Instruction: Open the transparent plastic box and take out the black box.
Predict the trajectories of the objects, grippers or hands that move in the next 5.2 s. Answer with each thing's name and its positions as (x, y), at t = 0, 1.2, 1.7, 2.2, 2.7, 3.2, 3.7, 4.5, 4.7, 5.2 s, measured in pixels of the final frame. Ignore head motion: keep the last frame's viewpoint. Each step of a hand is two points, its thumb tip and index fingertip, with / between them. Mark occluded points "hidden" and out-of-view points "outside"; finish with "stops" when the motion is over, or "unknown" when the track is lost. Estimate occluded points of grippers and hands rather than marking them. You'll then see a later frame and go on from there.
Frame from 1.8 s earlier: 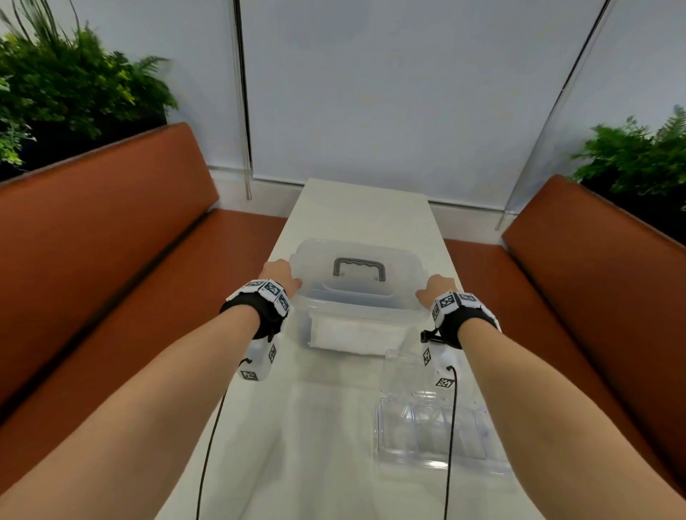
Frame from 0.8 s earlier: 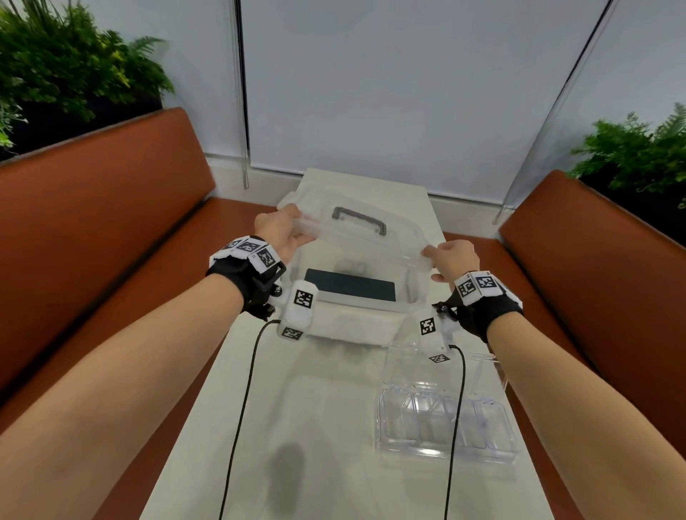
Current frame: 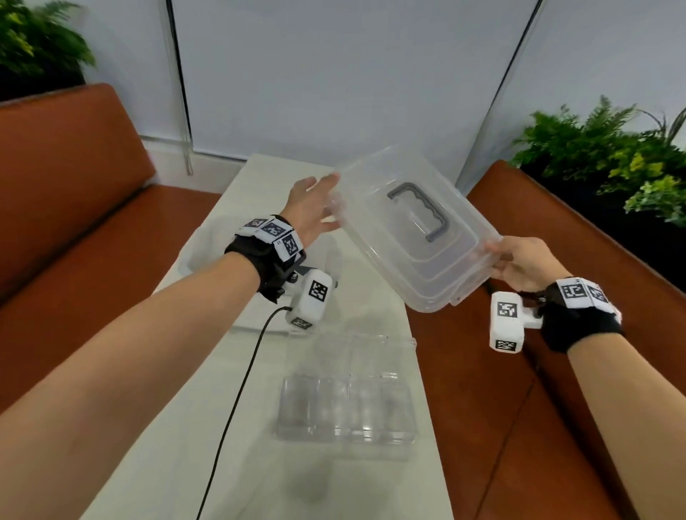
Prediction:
clear plastic lid with grey handle: (415, 226) (362, 304) stops
black box with hinged lid: (257, 276) (257, 276) (257, 276) (257, 276) (257, 276) (251, 270) (251, 270) (249, 267) (258, 261) (235, 221)
left hand: (341, 178)/(324, 183) (337, 281)/(331, 270) (244, 236)/(240, 225) (195, 268)/(184, 245) (205, 271)/(196, 251) (201, 268)/(192, 250) (201, 269)/(192, 248) (199, 265)/(191, 246) (199, 267)/(190, 246) (198, 246)/(179, 232)
right hand: (484, 250)/(478, 248) (418, 319)/(412, 318) (306, 198)/(300, 198) (293, 280)/(306, 281) (294, 277)/(306, 271) (282, 268)/(304, 265) (287, 267)/(300, 265) (287, 260)/(297, 256) (283, 251)/(298, 249) (242, 197)/(272, 183)

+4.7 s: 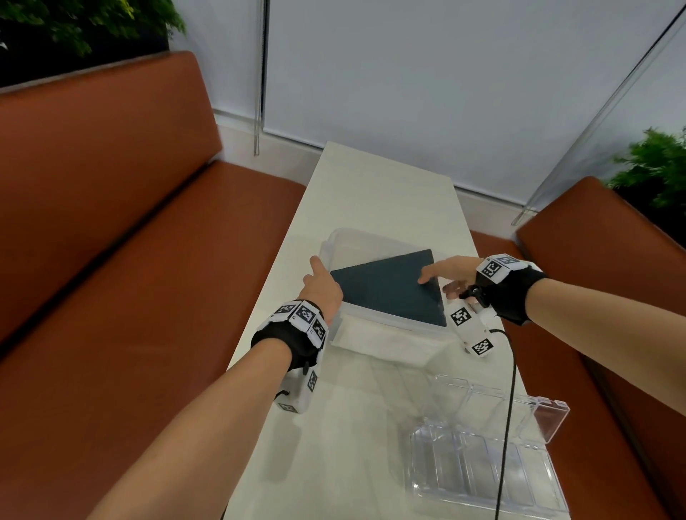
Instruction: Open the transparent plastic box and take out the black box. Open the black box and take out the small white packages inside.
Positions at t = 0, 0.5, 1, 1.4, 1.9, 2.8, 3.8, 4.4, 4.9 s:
black box with hinged lid: (392, 289) (403, 255) (407, 295) (328, 451) (327, 465) outside (316, 442) (314, 449) (311, 463)
left hand: (328, 287)/(315, 261) (339, 268)/(313, 248) (331, 271)/(327, 277) (274, 433)/(264, 413) (267, 455)/(254, 455) (247, 474)/(248, 471) (243, 419)/(248, 409) (248, 421)/(246, 378) (247, 444)/(235, 399)
right hand: (419, 280)/(430, 278) (410, 227)/(440, 212) (492, 285)/(477, 273) (378, 456)/(394, 444) (381, 494)/(387, 485) (421, 501)/(411, 476) (384, 444)/(386, 431) (381, 447)/(388, 460) (359, 420)/(352, 402)

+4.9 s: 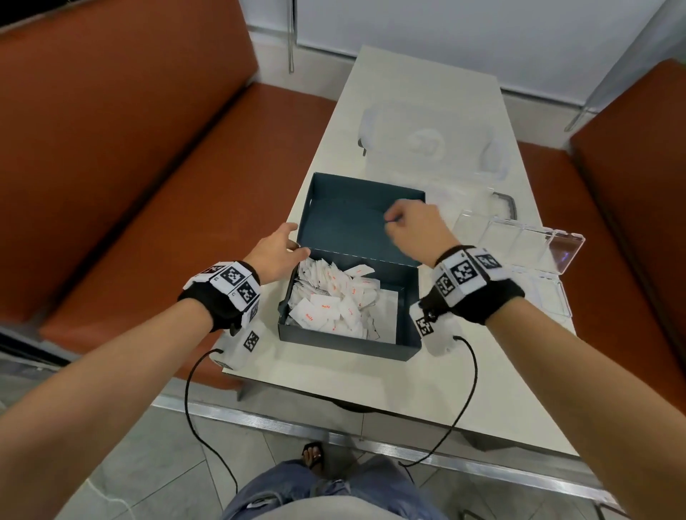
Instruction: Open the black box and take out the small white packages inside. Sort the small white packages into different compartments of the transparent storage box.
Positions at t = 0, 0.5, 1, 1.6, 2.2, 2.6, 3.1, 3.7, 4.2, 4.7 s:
bunch of small white packets: (333, 297) (314, 304) (329, 280) (316, 289) (363, 245) (363, 207) (394, 204) (439, 206) (408, 194) (406, 222)
small white packet with red print: hidden hidden hidden hidden hidden hidden hidden hidden (468, 202) (445, 212)
left hand: (307, 250)/(296, 226) (294, 268)/(296, 246) (294, 269)/(297, 250) (293, 267)/(297, 249) (298, 233)/(293, 210) (335, 166)/(383, 199) (405, 181)/(415, 196) (455, 194)/(457, 196) (424, 197)/(410, 186) (399, 193)/(417, 209)
right hand: (392, 224)/(387, 218) (338, 329)/(307, 292) (345, 289)/(322, 263) (327, 305)/(312, 285) (351, 250)/(358, 222) (358, 194)/(349, 189) (375, 203)/(382, 202) (451, 187)/(451, 184) (463, 197)/(457, 193) (442, 206)/(437, 204)

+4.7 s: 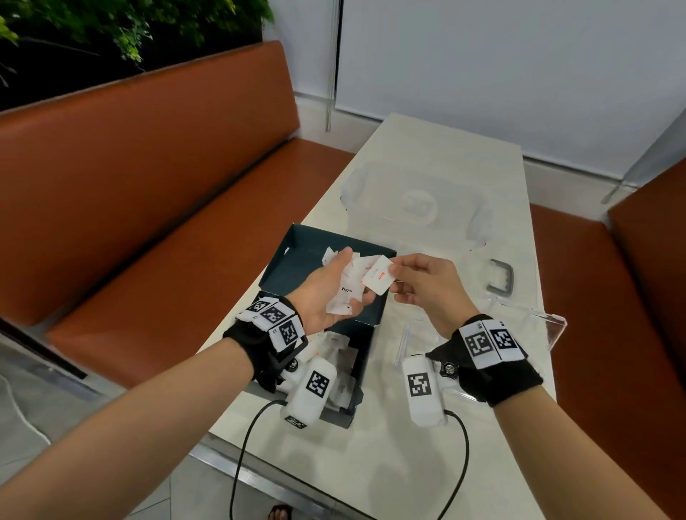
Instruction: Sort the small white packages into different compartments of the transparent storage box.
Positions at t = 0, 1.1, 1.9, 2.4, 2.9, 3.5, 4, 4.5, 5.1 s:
bunch of small white packets: (346, 280) (354, 282) (365, 287) (362, 294) (360, 294) (370, 299) (377, 286) (381, 283) (386, 288)
small white packet with red print: (379, 274) (390, 273) (440, 292) (415, 350) (411, 354) (415, 360) stops
small white packet with red print: hidden hidden hidden hidden hidden hidden (411, 285) (433, 280) (418, 291)
left hand: (351, 250)/(371, 267) (380, 273)/(385, 267) (385, 270)/(393, 277) (382, 276)/(388, 283) (379, 275)/(386, 282) (377, 264)/(395, 289) (398, 287)/(402, 280) (398, 288)/(397, 280) (407, 295)/(407, 285)
right hand: (391, 268)/(387, 266) (406, 270)/(400, 261) (454, 276)/(452, 274) (424, 338)/(416, 345) (417, 351)/(419, 339) (416, 280)/(413, 278) (415, 289)/(419, 290) (434, 285)/(439, 285) (417, 295)/(431, 289)

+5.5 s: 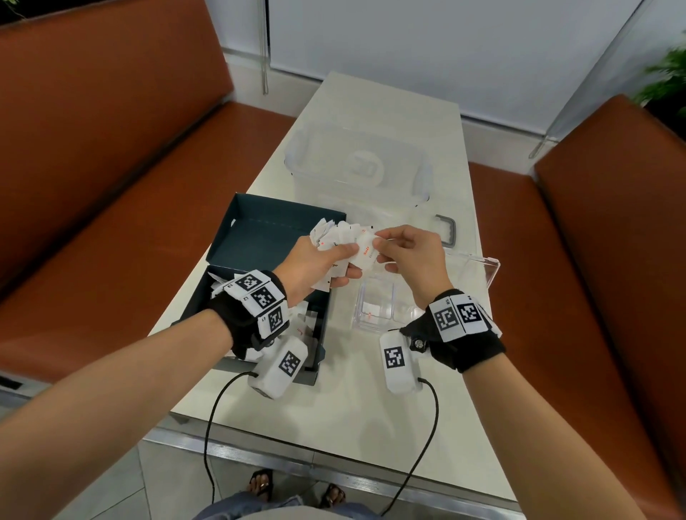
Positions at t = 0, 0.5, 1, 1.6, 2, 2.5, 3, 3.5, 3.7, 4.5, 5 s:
bunch of small white packets: (337, 247) (321, 251) (317, 252) (320, 251) (330, 256) (325, 255) (326, 256) (328, 258) (340, 262) stops
small white packet with red print: (367, 250) (373, 298) (369, 305) (369, 307) (371, 313) stops
small white packet with black print: hidden (341, 245) (337, 247) (342, 245) (353, 250) (356, 254) (362, 258) (417, 281) (413, 309) (400, 318) (402, 318)
left hand: (358, 247)/(357, 239) (334, 247)/(335, 245) (330, 249)/(330, 247) (335, 247)/(336, 245) (353, 254)/(353, 249) (357, 258)/(355, 252) (357, 262)/(357, 255) (350, 259)/(353, 260) (362, 263)/(362, 264) (363, 262)/(364, 263) (360, 233)/(372, 259)
right hand: (376, 240)/(376, 237) (379, 288)/(378, 287) (379, 298)/(376, 295) (378, 297)/(372, 294) (360, 239)/(362, 230) (364, 242)/(361, 234) (365, 247)/(366, 243) (420, 270)/(420, 268) (414, 295)/(412, 294) (396, 316)/(402, 305) (431, 280)/(415, 283)

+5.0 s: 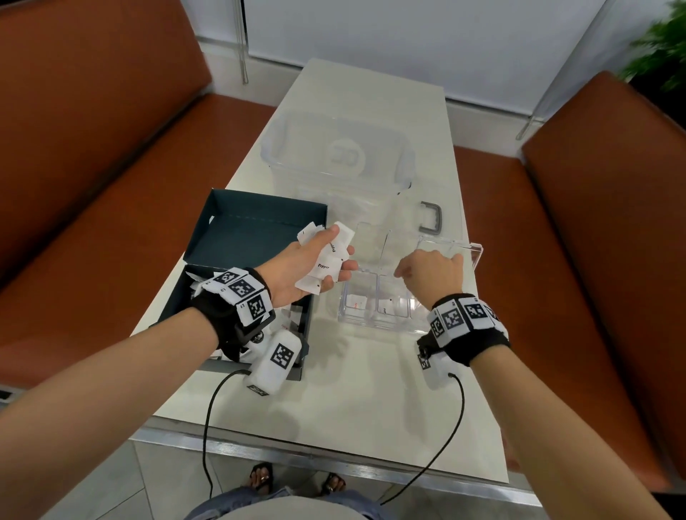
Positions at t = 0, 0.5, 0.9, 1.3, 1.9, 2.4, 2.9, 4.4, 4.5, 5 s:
small white packet with black print: hidden hidden hidden hidden (375, 243) (402, 270) (384, 304) stops
small white packet with red print: hidden hidden hidden hidden (362, 259) (355, 263) (352, 264) (358, 273) (356, 274) (372, 265)
left hand: (338, 224)/(352, 251) (335, 230)/(349, 252) (330, 223)/(347, 253) (336, 217)/(357, 247) (351, 248)/(358, 242) (343, 254)/(346, 250) (339, 256)/(344, 251) (353, 265)/(351, 254) (352, 267)/(351, 254) (338, 261)/(339, 257)
right hand: (415, 269)/(399, 272) (384, 306)/(385, 295) (382, 298)/(381, 286) (326, 268)/(329, 242) (379, 243)/(383, 244) (409, 258)/(404, 258) (394, 289)/(392, 293) (365, 260)/(366, 256) (364, 260)/(364, 256) (378, 259)/(378, 251)

